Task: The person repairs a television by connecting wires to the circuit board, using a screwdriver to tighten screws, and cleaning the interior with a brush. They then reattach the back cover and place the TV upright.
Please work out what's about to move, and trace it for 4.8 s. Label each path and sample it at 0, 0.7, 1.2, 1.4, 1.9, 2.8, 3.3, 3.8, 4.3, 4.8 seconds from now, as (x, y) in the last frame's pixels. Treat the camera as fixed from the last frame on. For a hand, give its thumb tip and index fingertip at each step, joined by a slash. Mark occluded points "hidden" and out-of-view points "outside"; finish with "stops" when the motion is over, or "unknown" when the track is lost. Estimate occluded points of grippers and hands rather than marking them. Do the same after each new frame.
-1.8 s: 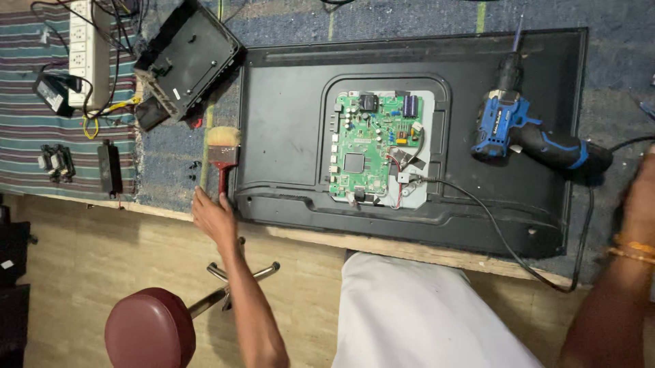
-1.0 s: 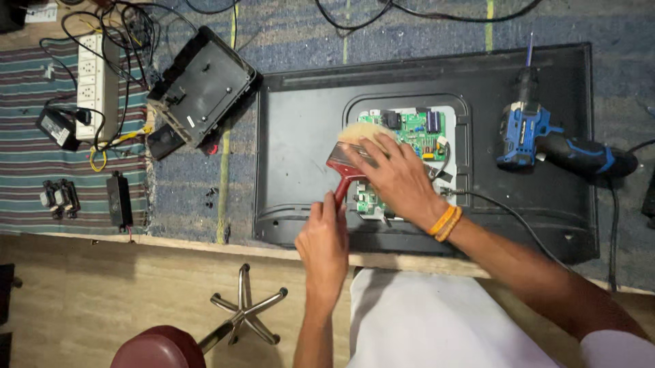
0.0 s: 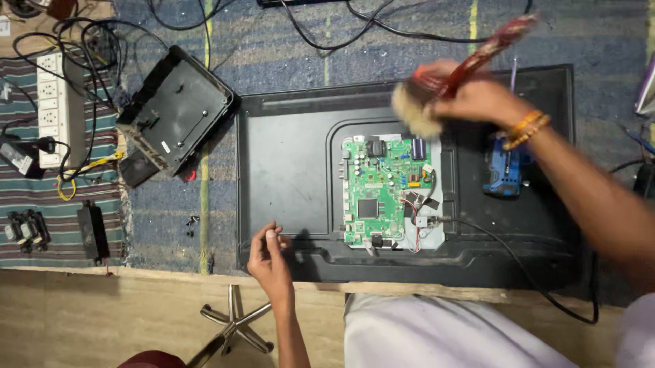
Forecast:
red-handled paintbrush: (440, 84) (461, 177) (475, 219) (467, 207) (461, 187) (491, 213) (433, 187) (465, 194) (407, 131) (367, 115)
left hand: (271, 235)/(274, 226) (268, 259)/(273, 250) (277, 256)/(283, 246) (287, 251)/(291, 242) (287, 256)/(294, 247) (308, 252)/(311, 242) (291, 256)/(296, 245) (276, 270)/(281, 259) (264, 279)/(269, 269) (277, 264)/(282, 253)
right hand: (438, 107)/(430, 78) (451, 179)/(453, 146) (458, 235)/(450, 207) (448, 211)/(455, 195) (445, 206)/(455, 193) (462, 208)/(476, 206) (427, 192)/(450, 189) (454, 195)/(469, 183) (409, 130)/(428, 120) (363, 122)/(377, 118)

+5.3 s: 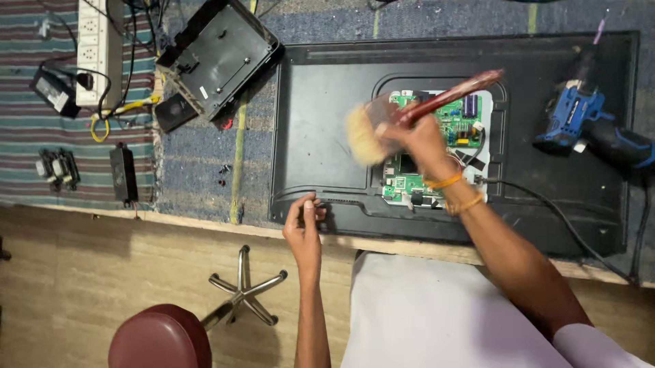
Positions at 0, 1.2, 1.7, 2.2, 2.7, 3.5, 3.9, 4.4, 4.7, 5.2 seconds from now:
red-handled paintbrush: (399, 119) (321, 151) (541, 46) outside (647, 117) stops
left hand: (308, 205)/(312, 198) (272, 191)/(277, 183) (335, 191)/(337, 186) (348, 191)/(349, 185) (379, 195)/(377, 190) (384, 196)/(384, 189) (372, 190)/(372, 185) stops
right hand: (387, 135)/(401, 131) (322, 148)/(327, 135) (540, 51)/(563, 36) outside (495, 164)/(498, 158) (401, 205)/(397, 193) (406, 200)/(402, 189) (401, 197)/(398, 187) stops

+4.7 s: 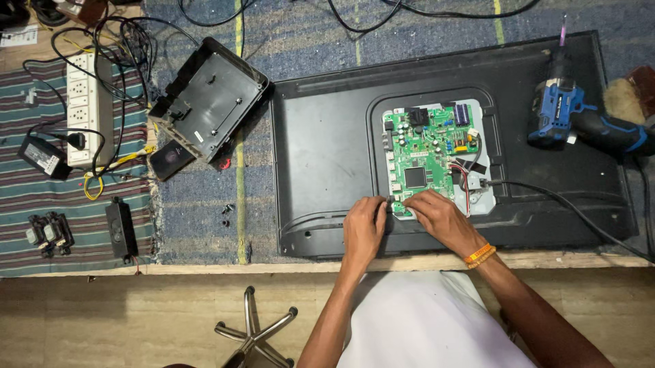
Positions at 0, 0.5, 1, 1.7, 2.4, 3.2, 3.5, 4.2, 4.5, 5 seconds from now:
left hand: (384, 204)/(382, 201) (385, 204)/(383, 203) (385, 205)/(384, 203) (394, 217)/(386, 208) (410, 225)/(413, 219) (418, 227)/(418, 223) (412, 226)/(416, 219) (395, 216)/(395, 210) (396, 239)/(414, 217) (417, 234)/(415, 219)
right hand: (412, 210)/(407, 201) (411, 213)/(407, 205) (413, 212)/(404, 206) (505, 195)/(505, 183) (426, 226)/(422, 218) (446, 210)/(439, 200) (445, 210)/(439, 200) (437, 217)/(432, 208) (418, 225)/(420, 218) (421, 231)/(415, 214)

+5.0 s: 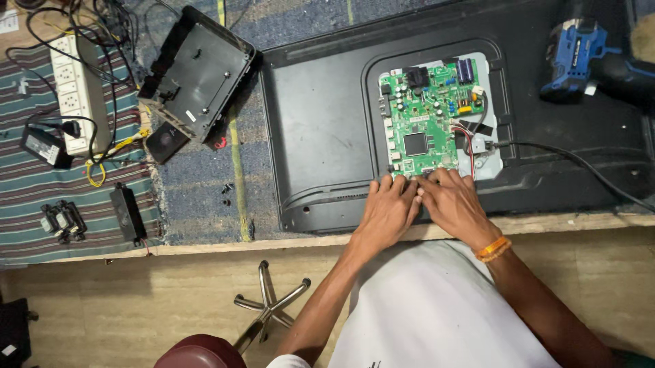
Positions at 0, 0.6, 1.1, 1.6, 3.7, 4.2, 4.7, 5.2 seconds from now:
red-handled paintbrush: outside outside outside outside hidden (392, 363) (420, 192) (324, 232)
black plastic back cover: (199, 75) (199, 75) (196, 69) (208, 78) (401, 206) (327, 217) (284, 261) (231, 277)
left hand: (418, 200)/(416, 184) (235, 116)/(248, 116) (209, 89)/(219, 93) (200, 143)/(208, 140) (335, 258)/(335, 226) (268, 263)/(282, 238) (265, 301)/(258, 279) (237, 323)/(227, 305)
right hand: (423, 196)/(416, 179) (424, 187)/(421, 177) (422, 185)/(420, 175) (433, 164)/(432, 151) unknown

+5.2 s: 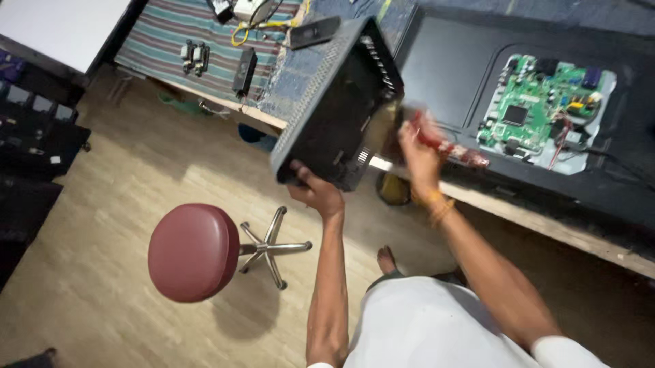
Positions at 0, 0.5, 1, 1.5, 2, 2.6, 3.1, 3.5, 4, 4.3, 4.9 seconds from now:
red-handled paintbrush: (414, 128) (367, 221) (411, 209) (329, 149) (265, 207) (273, 199) (341, 187) (355, 149) (340, 171) (350, 156) (348, 168)
black plastic back cover: (338, 107) (286, 132) (266, 117) (312, 182) (318, 151) (310, 142) (274, 140) (287, 123) (312, 129) (324, 122) (326, 122)
left hand: (305, 160)/(296, 154) (273, 176)/(261, 171) (244, 161)/(237, 158) (274, 199)/(268, 195) (272, 186)/(275, 181) (248, 175)/(261, 169) (226, 177)/(244, 182) (239, 189)/(242, 185) (274, 179)/(274, 173) (276, 176)/(282, 167) (270, 159)/(285, 161)
right hand: (388, 153)/(388, 141) (369, 227)/(362, 209) (406, 209)/(414, 188) (325, 158)/(324, 140) (274, 188)/(263, 169) (279, 199)/(270, 180) (341, 196)/(330, 184) (354, 169)/(354, 156) (333, 182)/(333, 171) (341, 171)/(346, 167) (350, 170)/(343, 156)

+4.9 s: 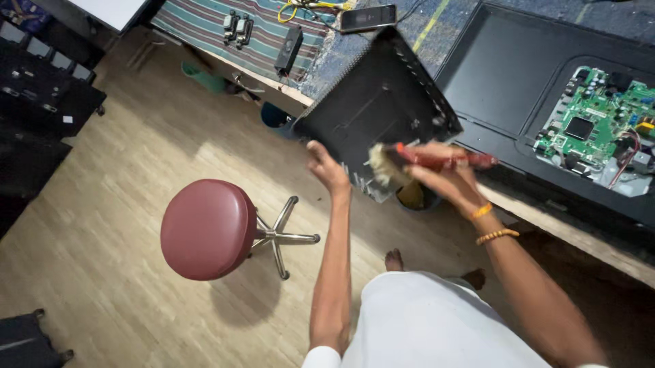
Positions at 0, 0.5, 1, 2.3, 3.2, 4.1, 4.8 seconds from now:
red-handled paintbrush: (409, 159) (375, 135) (434, 104) (470, 205) (361, 86) (366, 83) (366, 83)
black plastic back cover: (377, 112) (389, 117) (364, 117) (348, 101) (304, 224) (613, 60) outside
left hand: (315, 143)/(327, 147) (334, 142)/(340, 151) (309, 150)/(316, 148) (303, 124)/(296, 116) (259, 235)/(261, 233) (512, 71)/(494, 56) (543, 96)/(541, 88)
right hand: (404, 163)/(398, 148) (390, 128)/(388, 107) (428, 118)/(436, 96) (461, 205)/(460, 199) (355, 88)/(360, 80) (625, 128)/(645, 112) outside

